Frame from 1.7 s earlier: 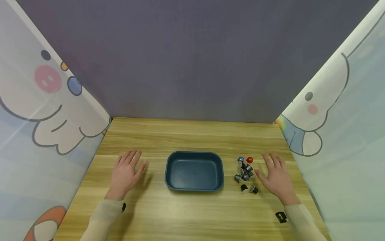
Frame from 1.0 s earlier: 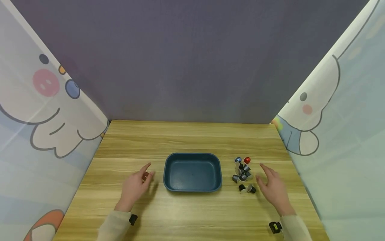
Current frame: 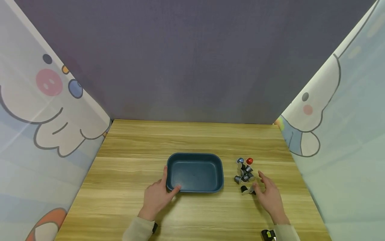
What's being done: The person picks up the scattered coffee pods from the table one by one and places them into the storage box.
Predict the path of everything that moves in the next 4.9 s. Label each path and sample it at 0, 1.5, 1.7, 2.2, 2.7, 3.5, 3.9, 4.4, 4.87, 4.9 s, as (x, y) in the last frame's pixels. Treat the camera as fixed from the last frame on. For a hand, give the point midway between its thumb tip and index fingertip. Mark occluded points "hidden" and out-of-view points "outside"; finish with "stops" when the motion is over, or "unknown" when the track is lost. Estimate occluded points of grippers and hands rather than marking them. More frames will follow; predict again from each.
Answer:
black coffee pod: (253, 191) (254, 190) (254, 190) (254, 190) (253, 190) (254, 189) (254, 188) (255, 185) (253, 179) (253, 178)
right hand: (259, 181) (255, 190) (254, 191) (254, 191) (254, 191) (254, 192) (255, 191) (256, 188) (255, 182) (255, 181)

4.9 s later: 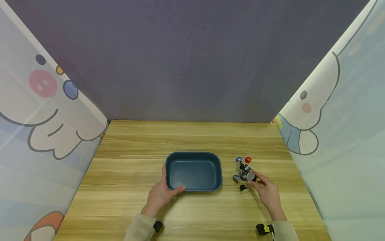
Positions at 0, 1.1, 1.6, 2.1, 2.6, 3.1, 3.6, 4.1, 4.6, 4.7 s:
black coffee pod: (251, 177) (239, 164) (231, 158) (222, 155) (208, 156) (198, 155) (191, 156) (186, 158) (185, 162) (184, 164)
right hand: (253, 180) (238, 167) (229, 160) (218, 157) (203, 157) (189, 158) (180, 159) (175, 162) (173, 165) (173, 166)

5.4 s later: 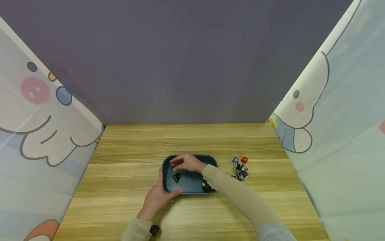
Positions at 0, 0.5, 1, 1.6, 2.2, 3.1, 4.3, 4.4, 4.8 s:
right hand: (169, 170) (168, 169) (172, 165) (186, 162) (214, 159) (244, 180) (242, 193) stops

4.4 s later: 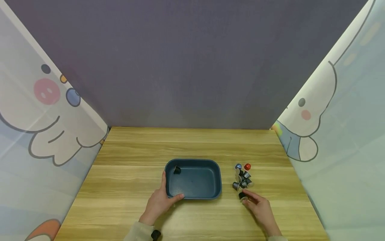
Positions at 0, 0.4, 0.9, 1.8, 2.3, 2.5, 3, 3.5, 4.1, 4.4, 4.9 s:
black coffee pod: (242, 196) (243, 197) (242, 197) (245, 193) (243, 186) (242, 183) (235, 176) (226, 169) (213, 163) (208, 159) (199, 154)
right hand: (245, 201) (243, 200) (244, 200) (248, 197) (246, 191) (244, 187) (236, 179) (226, 172) (214, 165) (207, 161) (196, 156)

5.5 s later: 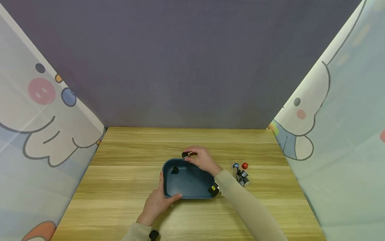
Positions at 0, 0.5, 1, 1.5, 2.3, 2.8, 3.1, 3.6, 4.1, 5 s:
black coffee pod: (185, 155) (179, 161) (176, 166) (174, 176) (168, 188) stops
right hand: (182, 158) (176, 163) (172, 170) (171, 180) (172, 182) (172, 180) (172, 177) (177, 172) (189, 166) (218, 169)

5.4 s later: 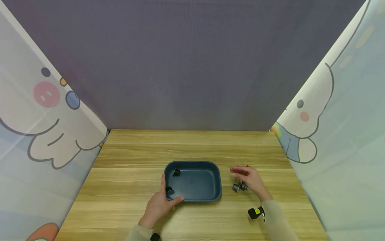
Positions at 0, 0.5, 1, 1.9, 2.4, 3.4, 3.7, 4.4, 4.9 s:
black coffee pod: hidden hidden hidden (249, 184) (249, 185) (256, 181) (253, 179) (246, 172) (235, 165)
right hand: (234, 174) (247, 182) (250, 187) (251, 188) (251, 188) (258, 183) (256, 181) (248, 173) (236, 166)

